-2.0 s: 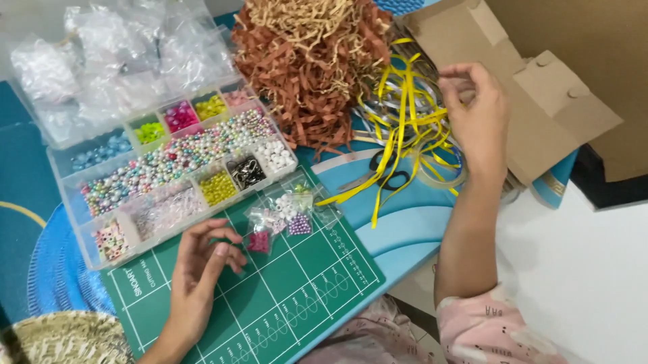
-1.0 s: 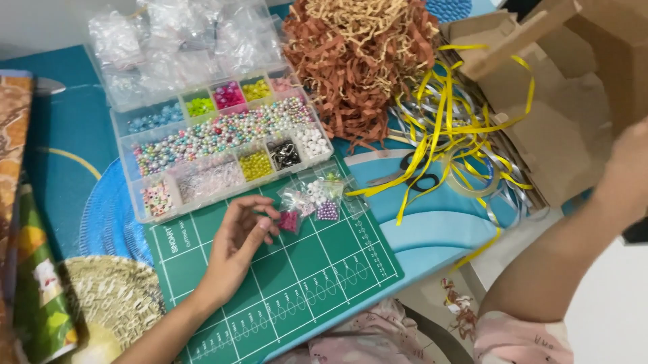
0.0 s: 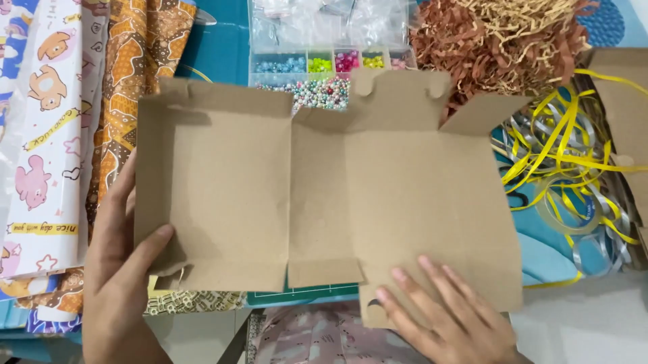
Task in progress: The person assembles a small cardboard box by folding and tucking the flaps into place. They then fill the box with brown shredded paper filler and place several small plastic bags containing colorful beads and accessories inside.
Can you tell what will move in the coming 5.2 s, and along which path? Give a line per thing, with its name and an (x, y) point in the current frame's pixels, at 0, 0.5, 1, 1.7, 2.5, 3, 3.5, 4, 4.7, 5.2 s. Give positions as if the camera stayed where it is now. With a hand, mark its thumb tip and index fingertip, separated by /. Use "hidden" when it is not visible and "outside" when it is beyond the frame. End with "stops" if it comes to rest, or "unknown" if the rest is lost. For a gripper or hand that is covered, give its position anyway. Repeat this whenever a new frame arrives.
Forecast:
brown cardboard box: (334, 197) (320, 214) (330, 213) (327, 218) (310, 212) (308, 210) (308, 214) (311, 213) (310, 218) (310, 223)
left hand: (166, 228)/(137, 151) (339, 354)/(339, 261) (318, 274)/(334, 268) (352, 286)/(365, 272) (329, 281)/(347, 262) (333, 249)/(329, 235) (336, 235)/(320, 245) (333, 235)/(343, 229) (384, 296)/(355, 226) (396, 311)/(381, 234)
right hand: (396, 317)/(383, 289) (370, 309)/(355, 286) (522, 202)/(513, 197) (438, 197)/(425, 177) (458, 285)/(426, 266) (432, 252)/(449, 228) (429, 242)/(434, 222) (423, 242)/(419, 222) (360, 314)/(364, 232) (376, 299)/(385, 224)

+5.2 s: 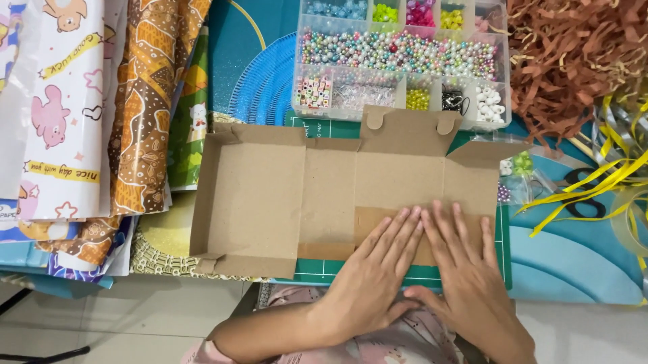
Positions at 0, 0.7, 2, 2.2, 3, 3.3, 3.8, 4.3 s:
left hand: (424, 302)/(423, 222) (363, 289)/(349, 252) (306, 243)/(294, 235) (296, 258)/(283, 242) (215, 240)/(202, 219) (204, 241)/(192, 214) (203, 214)/(214, 185) (236, 169)/(198, 137)
right hand: (406, 290)/(430, 212) (396, 285)/(402, 230) (347, 311)/(333, 251) (344, 311)/(331, 250) stops

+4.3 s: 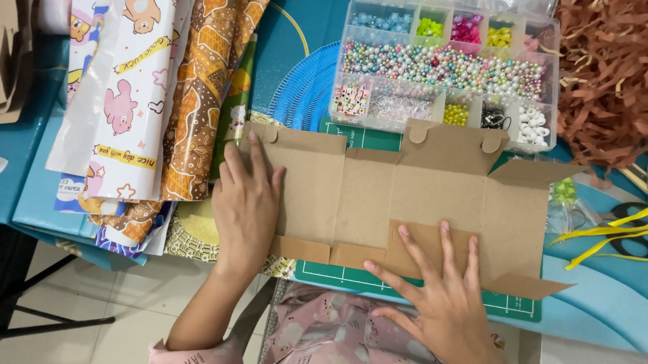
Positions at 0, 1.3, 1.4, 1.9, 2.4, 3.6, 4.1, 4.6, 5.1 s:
brown cardboard box: (393, 205) (387, 206) (388, 207) (393, 209) (390, 207) (411, 225) (412, 223) (410, 223) (410, 230)
left hand: (281, 167)/(251, 134) (264, 243)/(230, 193) (263, 255)/(230, 201) (247, 240)/(252, 207) (247, 223)/(232, 221) (287, 258)/(282, 210) (259, 239)/(283, 229) (268, 173)/(285, 168) (280, 195)/(304, 169)
right hand: (370, 317)/(365, 260) (367, 312)/(363, 262) (368, 313)/(363, 262) (375, 321)/(374, 277) (444, 277)/(449, 242) (472, 286)/(468, 254) (471, 277)/(469, 254) (470, 275)/(467, 254) (468, 278)/(463, 256)

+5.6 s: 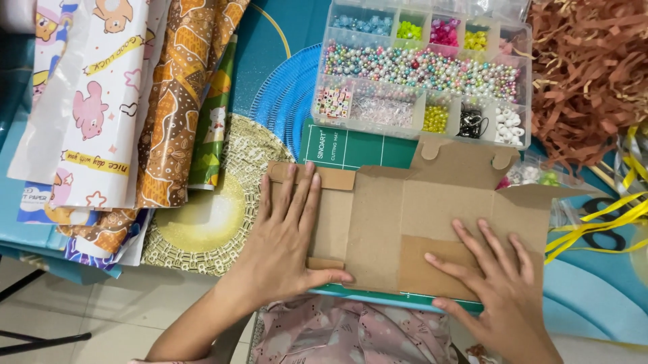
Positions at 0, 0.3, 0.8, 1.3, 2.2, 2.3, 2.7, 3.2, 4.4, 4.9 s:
brown cardboard box: (402, 227) (394, 224) (390, 225) (385, 223) (386, 226) (387, 228) (386, 225) (384, 226) (378, 231) (371, 233)
left hand: (352, 278)/(314, 174) (341, 252)/(311, 167) (370, 279)/(343, 169) (378, 266)/(364, 156) (412, 263)/(393, 185) (416, 259)/(409, 191) (440, 265)/(438, 198) (441, 266)/(441, 199) (430, 266)/(418, 201) (436, 271)/(468, 240)
right hand: (435, 297)/(430, 254) (422, 306)/(423, 232) (377, 271)/(412, 209) (370, 273)/(386, 215) (500, 270)/(466, 242) (479, 263)/(448, 231) (477, 216)/(504, 176) (486, 200)/(494, 202) (466, 257)/(465, 238) (491, 251)/(486, 246)

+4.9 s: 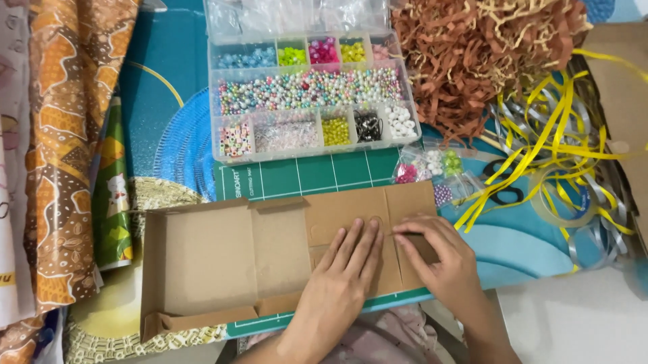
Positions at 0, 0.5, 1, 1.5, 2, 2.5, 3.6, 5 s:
brown cardboard box: (294, 255) (296, 247) (297, 257) (313, 259) (309, 238) (309, 241) (300, 225) (296, 225)
left hand: (363, 270)/(381, 233) (363, 266)/(376, 226) (393, 277)/(377, 218) (370, 306)/(355, 255) (367, 319)/(382, 297) (359, 308)/(373, 292) (402, 286)/(391, 263) (389, 272)/(417, 261)
right hand: (401, 239)/(397, 234) (393, 229)/(387, 213) (408, 229)/(393, 210) (457, 237)/(445, 195) (426, 196)/(433, 177) (533, 285)/(486, 192) (415, 278)/(417, 276) (418, 282)/(413, 280)

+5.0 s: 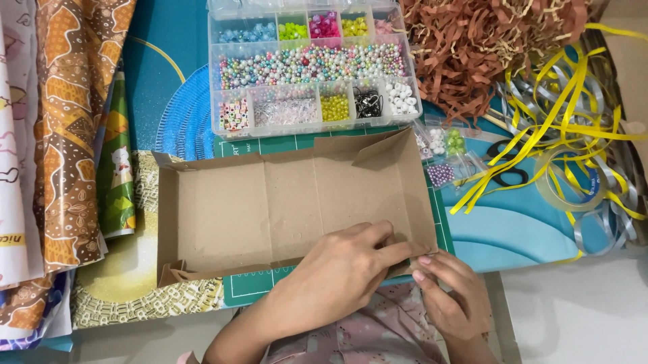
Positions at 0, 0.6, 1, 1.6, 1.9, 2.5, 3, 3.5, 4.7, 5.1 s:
brown cardboard box: (299, 212) (303, 220) (309, 215) (329, 208) (328, 205) (329, 201) (330, 206) (331, 207) (320, 214) (313, 212)
left hand: (392, 263)/(422, 252) (328, 289)/(316, 242) (297, 275)/(287, 276) (351, 275)/(352, 263) (344, 273)/(351, 261) (345, 270)/(351, 259) (343, 271)/(336, 241) (349, 278)/(343, 266) (240, 301)/(238, 291) (233, 311)/(245, 295)
right hand: (423, 274)/(417, 272) (422, 255)/(418, 259) (376, 257)/(381, 263) (362, 280)/(365, 284) (363, 277)/(368, 284) (362, 272)/(362, 274) (366, 273)/(368, 273) (365, 273)/(363, 275) (255, 303)/(254, 303) (268, 314)/(272, 319)

